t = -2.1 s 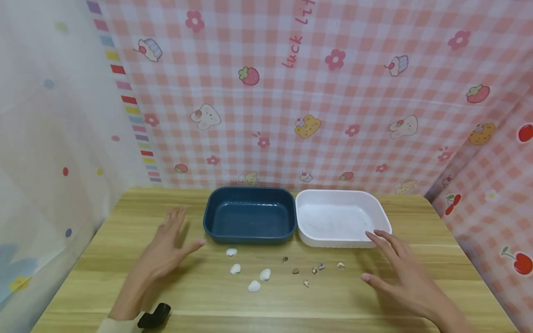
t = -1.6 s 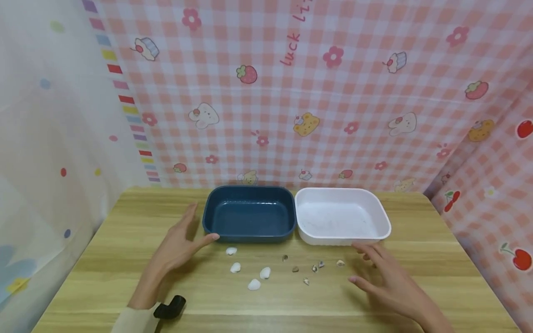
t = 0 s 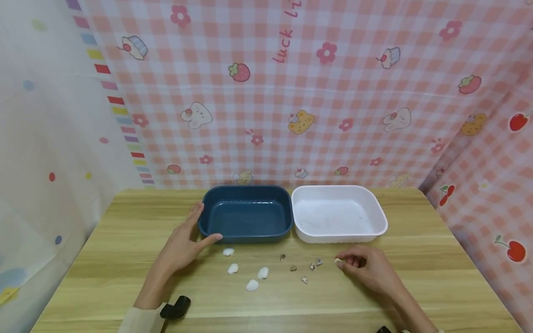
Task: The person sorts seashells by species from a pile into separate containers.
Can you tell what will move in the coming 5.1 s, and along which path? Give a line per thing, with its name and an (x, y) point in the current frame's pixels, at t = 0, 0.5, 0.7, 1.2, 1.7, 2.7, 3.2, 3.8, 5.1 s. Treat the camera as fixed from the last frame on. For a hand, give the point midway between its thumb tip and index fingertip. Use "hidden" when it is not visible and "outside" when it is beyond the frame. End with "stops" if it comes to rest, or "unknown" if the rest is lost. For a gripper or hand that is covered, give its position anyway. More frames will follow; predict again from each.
small cream spiral shell: (338, 262) (338, 262) (338, 262) (337, 263) (336, 263) (312, 245) (301, 232) (282, 217) (276, 223)
right hand: (332, 258) (333, 259) (333, 259) (333, 260) (331, 260) (309, 243) (298, 230) (279, 216) (279, 213)

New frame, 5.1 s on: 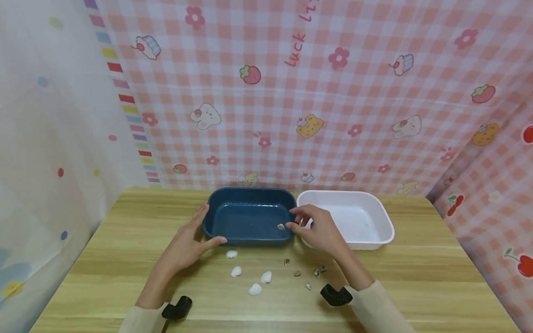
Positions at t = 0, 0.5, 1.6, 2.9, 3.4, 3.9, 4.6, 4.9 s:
small gray-purple spiral shell: (323, 268) (323, 268) (323, 268) (319, 264) (306, 252) (296, 237) (279, 220) (275, 215)
right hand: (285, 216) (296, 230) (317, 261) (315, 261) (303, 250) (294, 235) (277, 218) (274, 214)

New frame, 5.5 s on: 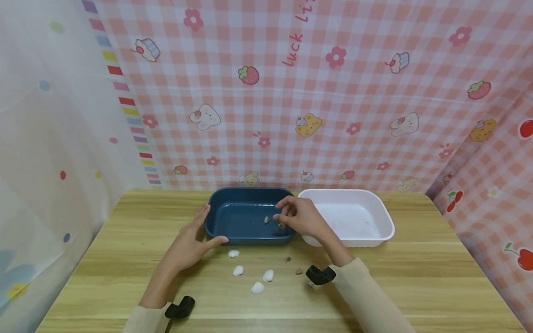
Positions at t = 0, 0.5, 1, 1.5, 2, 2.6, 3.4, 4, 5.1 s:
small white and dark spiral shell: (318, 270) (318, 270) (318, 270) (318, 270) (318, 270) (318, 270) (311, 270) (308, 271) (290, 235)
right hand: (274, 211) (279, 216) (288, 233) (299, 250) (311, 264) (315, 268) (308, 266) (307, 267) (290, 235)

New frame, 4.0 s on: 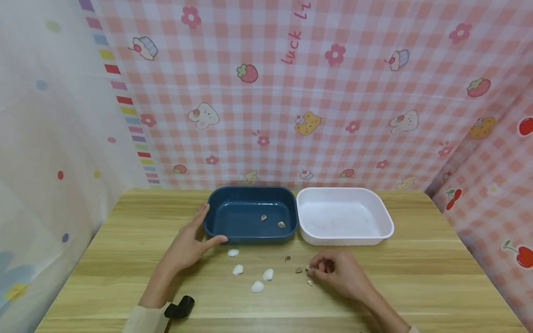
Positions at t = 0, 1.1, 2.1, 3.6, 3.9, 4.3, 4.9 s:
small white and dark spiral shell: (308, 270) (290, 234) (275, 215) (274, 222) stops
right hand: (307, 265) (289, 234) (275, 214) (278, 230) (287, 241) (296, 257) (306, 275)

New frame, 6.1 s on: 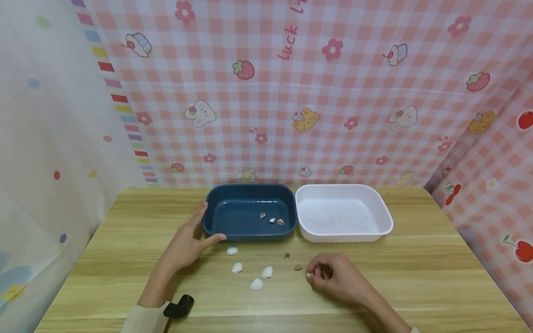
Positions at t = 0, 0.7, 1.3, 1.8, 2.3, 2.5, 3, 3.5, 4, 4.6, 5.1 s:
small pale beige spiral shell: (309, 275) (296, 253) (283, 234) (272, 222) (268, 216) (267, 216) (265, 232) stops
right hand: (305, 272) (296, 251) (280, 233) (271, 222) (266, 216) (265, 215) (266, 215) (271, 229) (283, 247) (295, 261) (296, 264)

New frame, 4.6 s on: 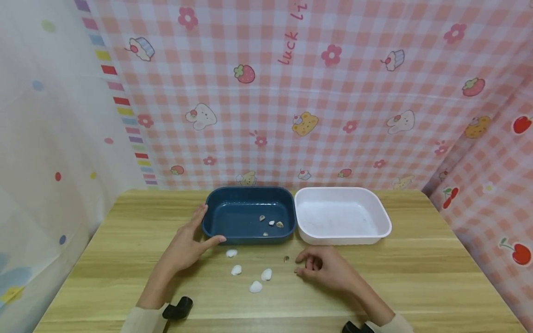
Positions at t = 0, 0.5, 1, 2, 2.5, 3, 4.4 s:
small brown spiral shell: (297, 270) (296, 270) (296, 270) (288, 244) (278, 226) (273, 218) hidden
right hand: (295, 264) (296, 266) (295, 267) (287, 242) (278, 225) (273, 218) (275, 238)

